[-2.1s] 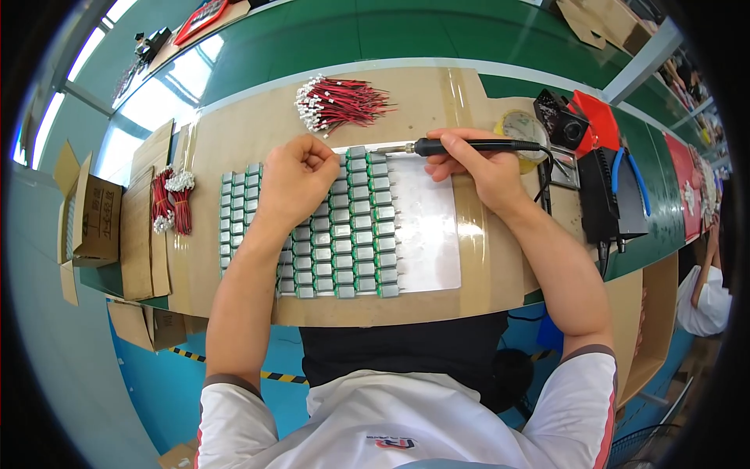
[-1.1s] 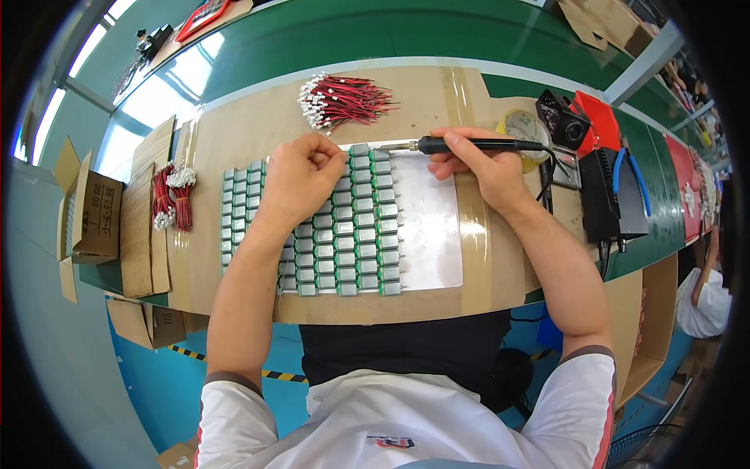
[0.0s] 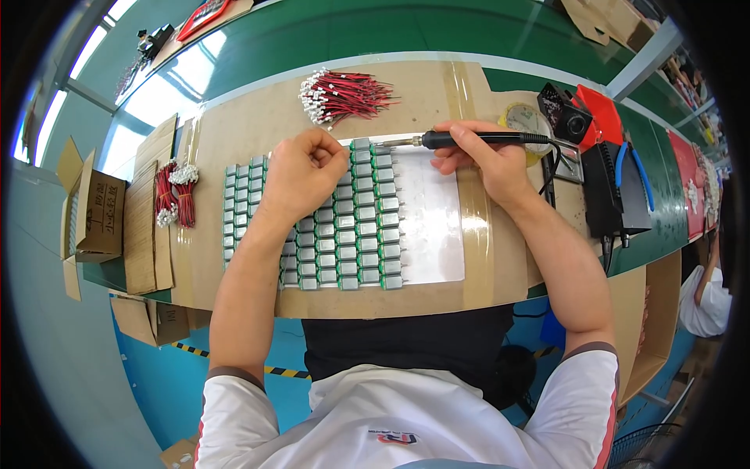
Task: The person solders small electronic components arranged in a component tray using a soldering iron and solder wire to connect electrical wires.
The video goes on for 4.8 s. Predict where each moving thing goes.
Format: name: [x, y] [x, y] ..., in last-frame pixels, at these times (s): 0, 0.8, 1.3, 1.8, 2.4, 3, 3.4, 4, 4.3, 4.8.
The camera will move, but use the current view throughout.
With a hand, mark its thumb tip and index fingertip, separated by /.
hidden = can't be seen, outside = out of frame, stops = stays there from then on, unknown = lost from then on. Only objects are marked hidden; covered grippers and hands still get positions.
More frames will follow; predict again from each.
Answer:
left hand: [341, 154]/[335, 157] [342, 159]/[338, 162] [346, 158]/[340, 160] [347, 157]/[341, 159] [348, 161]/[342, 161] [350, 162]/[344, 162] [352, 162]/[344, 160] [354, 159]/[345, 157] [337, 154]/[326, 158] [330, 143]/[314, 156]
right hand: [458, 130]/[438, 129] [453, 135]/[436, 134] [454, 135]/[437, 133] [459, 133]/[443, 132] [452, 136]/[437, 136] [452, 138]/[437, 137] [452, 138]/[437, 137] [457, 134]/[441, 134] [440, 138]/[427, 138] [445, 133]/[429, 126]

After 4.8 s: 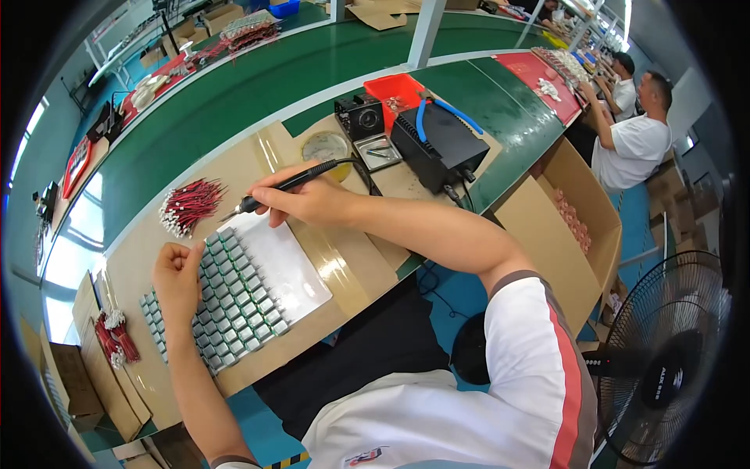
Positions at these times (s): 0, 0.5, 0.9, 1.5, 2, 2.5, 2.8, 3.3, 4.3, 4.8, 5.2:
black soldering iron: [278, 190] [290, 196] [284, 206] [283, 208] [283, 208] [282, 207] [283, 207] [284, 208] [283, 210] [283, 207] [283, 204]
left hand: [197, 246]/[191, 261] [212, 254]/[209, 260] [216, 260]/[211, 263] [216, 260]/[211, 264] [216, 259]/[212, 264] [218, 257]/[213, 263] [219, 257]/[213, 263] [219, 259]/[214, 264] [223, 260]/[216, 266] [223, 259]/[218, 264] [222, 256]/[217, 260]
right hand: [260, 197]/[251, 197] [283, 192]/[273, 196] [279, 202]/[269, 207] stops

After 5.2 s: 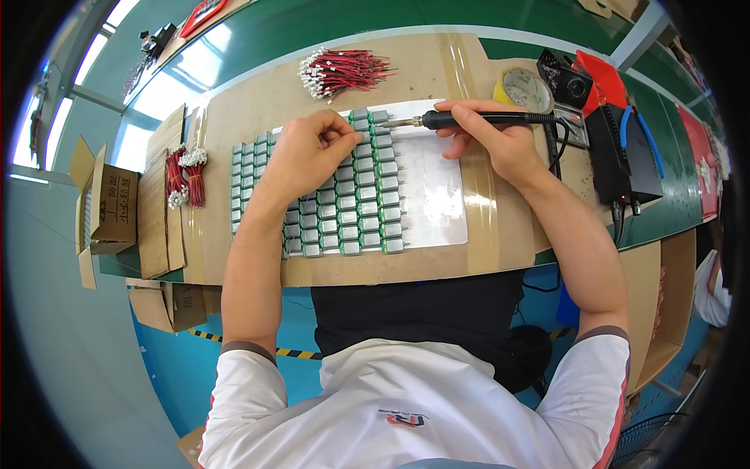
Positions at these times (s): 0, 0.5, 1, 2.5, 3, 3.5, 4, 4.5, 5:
thin solder wire: [367, 135] [355, 115] [361, 144] [367, 146] [353, 118] [355, 142] [359, 147] stops
left hand: [355, 138]/[347, 140] [346, 118]/[336, 129] [348, 147]/[342, 148] [356, 150]/[348, 150] [350, 129]/[344, 132] [345, 145]/[341, 146] [348, 155]/[346, 154] [350, 155]/[349, 157] [354, 151]/[348, 152]

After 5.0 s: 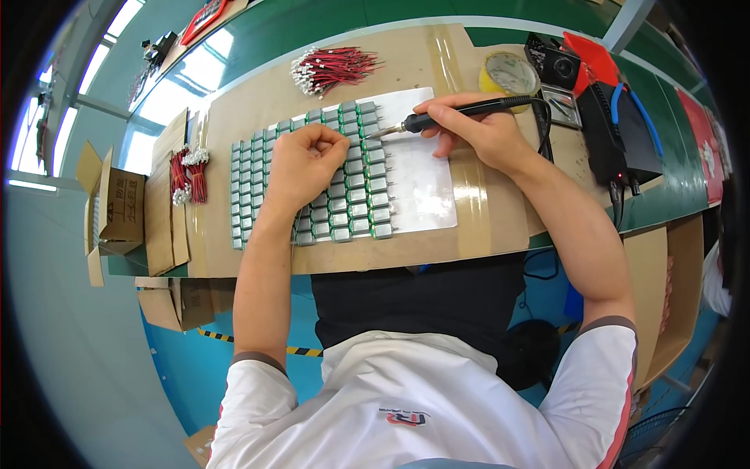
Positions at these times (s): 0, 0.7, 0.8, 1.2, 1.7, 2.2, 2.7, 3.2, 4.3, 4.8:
black soldering iron: [441, 117] [442, 118] [442, 118] [441, 120] [442, 120] [447, 112] [454, 122] hidden [453, 127] [456, 127]
thin solder wire: [353, 141] [349, 146] [351, 147] [352, 148] [354, 148] [357, 143] [348, 122] [349, 141] [359, 147] [359, 150]

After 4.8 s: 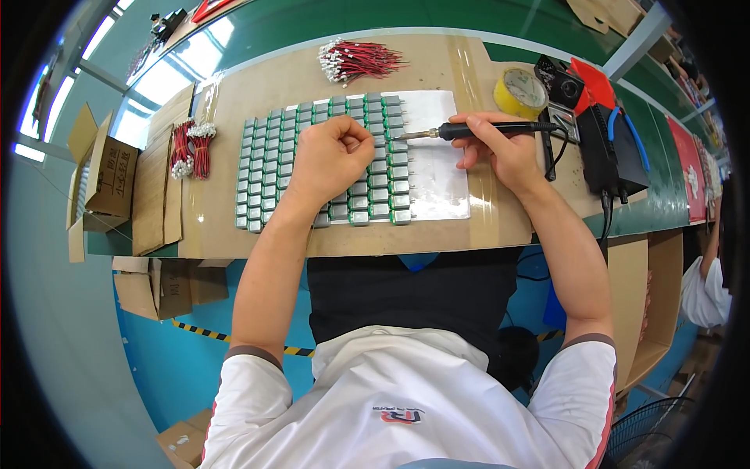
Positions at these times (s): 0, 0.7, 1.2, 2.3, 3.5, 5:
black soldering iron: [473, 129] [471, 130] hidden [473, 135] hidden [473, 146]

